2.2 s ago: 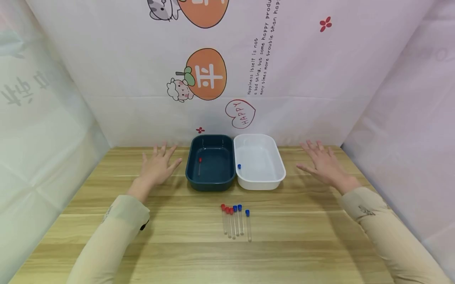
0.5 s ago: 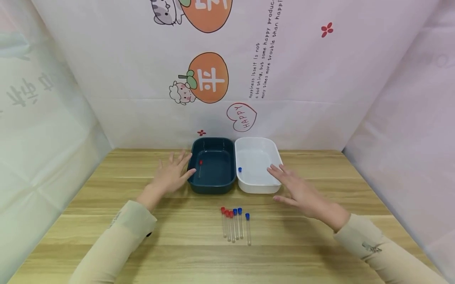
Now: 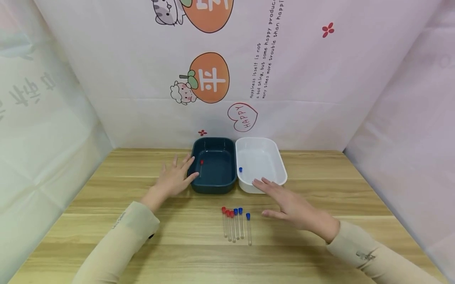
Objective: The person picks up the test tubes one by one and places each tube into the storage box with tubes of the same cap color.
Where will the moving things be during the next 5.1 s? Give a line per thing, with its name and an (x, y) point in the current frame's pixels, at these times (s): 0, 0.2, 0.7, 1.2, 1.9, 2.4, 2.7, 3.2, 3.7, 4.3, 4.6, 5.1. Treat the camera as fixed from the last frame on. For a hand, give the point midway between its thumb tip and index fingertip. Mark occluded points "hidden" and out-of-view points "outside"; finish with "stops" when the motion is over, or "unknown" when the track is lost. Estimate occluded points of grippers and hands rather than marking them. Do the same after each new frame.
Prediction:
blue-capped test tube: (250, 229) (250, 229) (250, 229) (250, 229) (250, 229) (249, 228) (249, 228) (251, 224) (251, 218) (253, 207) (254, 199) (259, 187)
right hand: (261, 197) (257, 202) (253, 210) (251, 218) (248, 225) (249, 227) (249, 227) (252, 222) (252, 217) (254, 207) (256, 198) (262, 187)

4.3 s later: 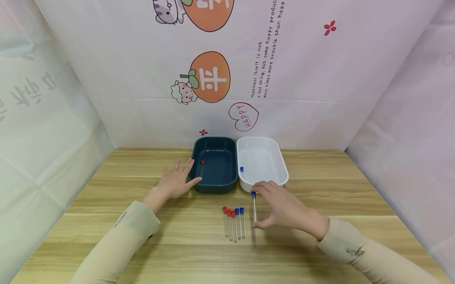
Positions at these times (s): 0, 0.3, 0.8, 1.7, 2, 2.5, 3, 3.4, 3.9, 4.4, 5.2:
blue-capped test tube: (255, 207) (256, 199) (261, 187) (262, 168) (261, 163) (261, 163) (260, 164) (255, 167) (252, 169) (252, 173) (250, 174)
right hand: (256, 207) (258, 198) (263, 187) (266, 169) (264, 163) (264, 162) (263, 164) (259, 167) (255, 169) (255, 173) (252, 174)

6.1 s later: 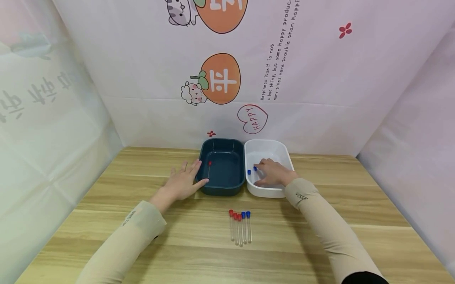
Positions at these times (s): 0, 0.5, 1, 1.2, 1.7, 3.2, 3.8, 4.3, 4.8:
right hand: (259, 175) (258, 173) (259, 171) (260, 168) (266, 163) (261, 187) (253, 215) (252, 222) (251, 224)

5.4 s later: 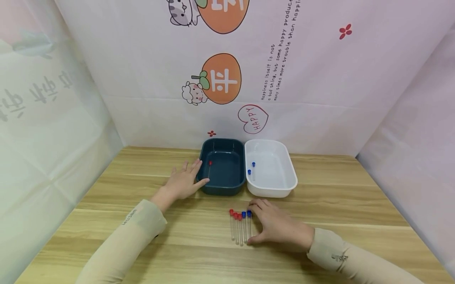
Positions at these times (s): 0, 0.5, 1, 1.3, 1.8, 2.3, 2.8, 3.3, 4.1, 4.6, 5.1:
blue-capped test tube: (250, 226) (250, 221) (251, 210) (257, 197) (260, 190) (265, 180) (269, 173) (264, 171) (264, 171) (261, 172) (260, 172)
right hand: (251, 224) (251, 219) (254, 209) (259, 196) (263, 189) (268, 179) (272, 173) (268, 171) (268, 170) (264, 171) (263, 172)

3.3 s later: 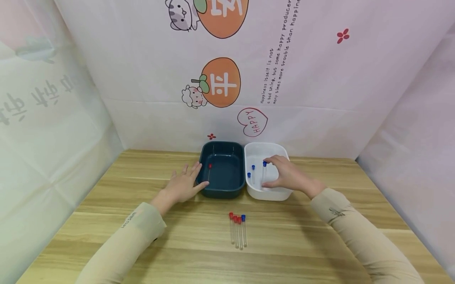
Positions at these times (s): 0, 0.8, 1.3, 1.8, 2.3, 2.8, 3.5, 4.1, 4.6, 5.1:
right hand: (268, 173) (267, 173) (264, 174) (263, 174) (263, 174) (261, 176) (261, 173) (263, 165) (263, 162) (263, 167)

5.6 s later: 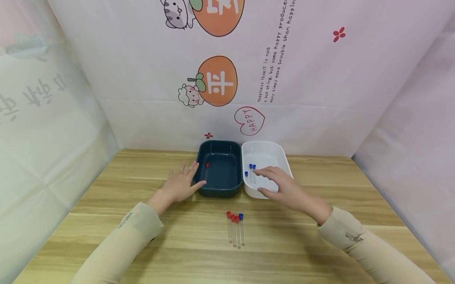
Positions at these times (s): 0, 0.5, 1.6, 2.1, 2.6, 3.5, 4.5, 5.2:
blue-capped test tube: (242, 230) (242, 230) (242, 230) (242, 230) (244, 227) (246, 214) (255, 185) (257, 172)
right hand: (261, 181) (254, 200) (244, 229) (245, 229) (246, 225) (249, 212) (258, 185) (261, 172)

